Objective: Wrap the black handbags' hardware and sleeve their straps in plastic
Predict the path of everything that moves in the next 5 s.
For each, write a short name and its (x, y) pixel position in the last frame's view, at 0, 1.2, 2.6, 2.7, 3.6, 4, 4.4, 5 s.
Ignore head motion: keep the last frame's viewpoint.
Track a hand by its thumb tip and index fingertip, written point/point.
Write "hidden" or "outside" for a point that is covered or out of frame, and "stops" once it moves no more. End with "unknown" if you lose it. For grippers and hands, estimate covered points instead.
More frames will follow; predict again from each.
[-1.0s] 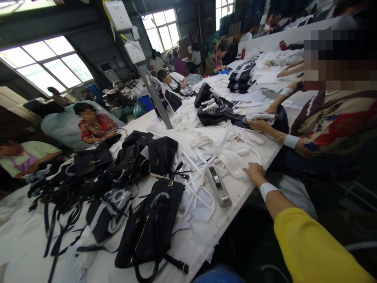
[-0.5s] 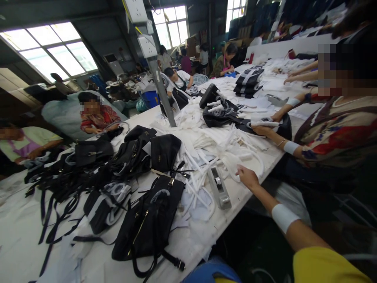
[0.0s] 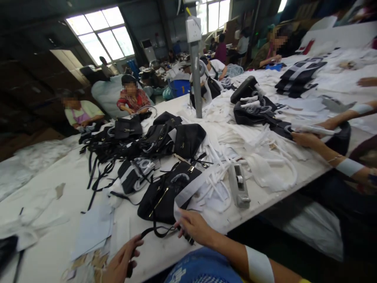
black handbag with gold zipper: (168, 194) (172, 194) (152, 195) (153, 195) (165, 190) (179, 190) (171, 203) (164, 216)
translucent plastic strap sleeve: (194, 186) outside outside outside (104, 267) (125, 258) outside outside
left hand: (137, 238)/(143, 237) (120, 280)/outside outside outside (92, 263)/(107, 246) (123, 256)/(127, 250) outside outside

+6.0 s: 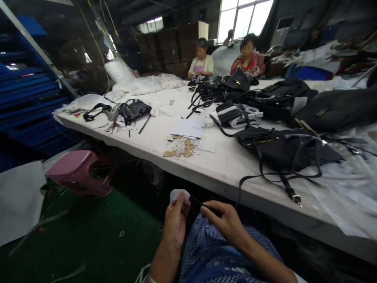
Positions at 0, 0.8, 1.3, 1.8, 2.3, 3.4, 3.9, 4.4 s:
black handbag with gold zipper: (283, 149) (287, 146) (302, 143) (306, 141) (307, 144) (320, 143) (324, 143) (328, 144)
translucent plastic strap sleeve: (179, 197) (185, 190) (173, 177) (181, 178) (188, 172) hidden (217, 191) (217, 189)
left hand: (184, 193)/(183, 196) (189, 190)/(185, 187) (175, 177)/(174, 176) (186, 177)/(182, 174) (210, 180)/(207, 177) unknown
right hand: (203, 210)/(202, 215) (211, 207)/(210, 204) (217, 191)/(214, 192) (221, 190)/(220, 193) (217, 182)/(213, 171) (248, 168)/(240, 172) (268, 150)/(254, 151) (267, 149)/(257, 149)

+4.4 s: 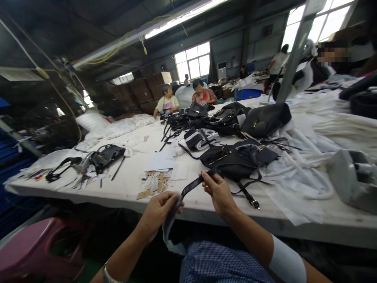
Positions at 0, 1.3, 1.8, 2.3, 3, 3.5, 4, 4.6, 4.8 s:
black handbag with gold zipper: (237, 160) (232, 165) (233, 161) (233, 157) (225, 155) (215, 175) (217, 183) (223, 176) (224, 175)
translucent plastic strap sleeve: (169, 226) (159, 223) (167, 224) (190, 194) (177, 195) (151, 238) (139, 272) (167, 227) (172, 228)
left hand: (180, 196)/(183, 200) (181, 172)/(179, 177) (196, 172)/(193, 176) (202, 164)/(199, 170) (183, 165)/(181, 166) (153, 205)/(156, 204) (159, 219)/(160, 224) (175, 201)/(174, 205) (184, 194)/(183, 198)
right hand: (203, 174)/(201, 174) (190, 162)/(187, 165) (196, 164)/(190, 167) (207, 159)/(199, 161) (194, 141)/(181, 146) (153, 195)/(144, 189) (163, 190)/(153, 195) (183, 182)/(172, 187) (180, 186)/(171, 193)

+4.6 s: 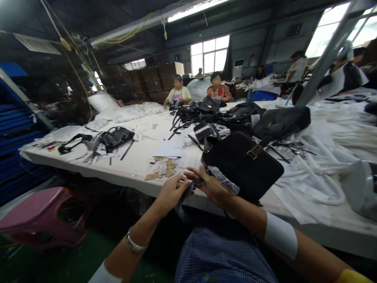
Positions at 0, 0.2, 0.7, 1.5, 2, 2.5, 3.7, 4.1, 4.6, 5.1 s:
black handbag with gold zipper: (243, 165) (244, 164) (244, 163) (241, 155) (241, 157) (243, 155) (244, 155) (244, 155) (244, 155) (241, 157)
translucent plastic strap sleeve: (182, 203) (186, 204) (187, 196) (187, 218) (205, 196) (218, 183) (219, 189) (217, 177) (221, 187) (211, 187)
left hand: (191, 181)/(188, 185) (201, 176)/(198, 180) (182, 167)/(189, 163) (199, 202)/(202, 205) (219, 183)/(220, 184) (225, 161)/(228, 161) (217, 197)/(220, 204) (218, 184)/(220, 188) (209, 197)/(209, 191) (207, 214)/(211, 224)
right hand: (201, 165)/(187, 169) (198, 169)/(186, 175) (195, 171)/(187, 172) (212, 154)/(208, 149) (228, 150)/(226, 147) (223, 179)/(217, 180) (225, 180)/(218, 177) (215, 207)/(208, 208) (216, 203)/(207, 201) (212, 197)/(203, 199)

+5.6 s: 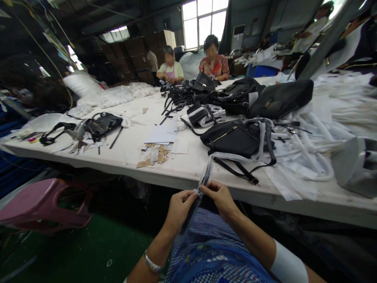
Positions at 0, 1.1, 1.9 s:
left hand: (198, 194)/(201, 196) (204, 185)/(205, 186) (205, 177)/(206, 179)
right hand: (201, 187)/(201, 191) (205, 177)/(203, 180) (213, 172)/(209, 173)

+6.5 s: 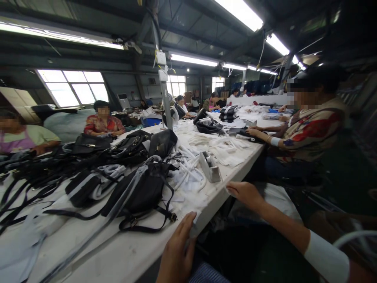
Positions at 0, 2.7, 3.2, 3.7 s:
black handbag with gold zipper: (138, 191) hidden hidden (76, 259)
translucent plastic strap sleeve: (210, 208) hidden hidden outside

